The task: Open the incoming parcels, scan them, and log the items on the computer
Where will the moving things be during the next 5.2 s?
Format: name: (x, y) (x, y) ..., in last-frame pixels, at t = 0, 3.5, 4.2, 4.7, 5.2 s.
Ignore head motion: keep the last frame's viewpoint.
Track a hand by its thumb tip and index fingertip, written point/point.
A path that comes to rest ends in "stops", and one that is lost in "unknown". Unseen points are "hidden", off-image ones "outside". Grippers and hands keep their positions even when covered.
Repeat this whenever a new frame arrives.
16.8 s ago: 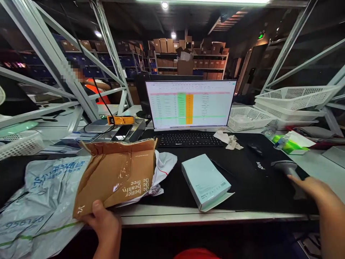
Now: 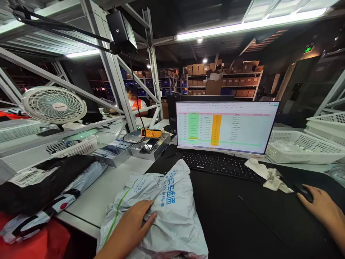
grey plastic mailer with blue print: (156, 212) (145, 172) stops
black computer mouse: (303, 191) hidden hidden (313, 196) (305, 191)
left hand: (154, 212)/(154, 202) (194, 172)/(191, 163) stops

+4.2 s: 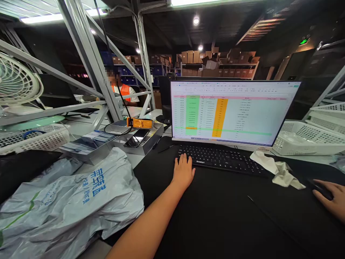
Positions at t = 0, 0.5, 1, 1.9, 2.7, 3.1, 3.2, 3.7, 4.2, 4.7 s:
black computer mouse: hidden (322, 191) (316, 187) (316, 184) stops

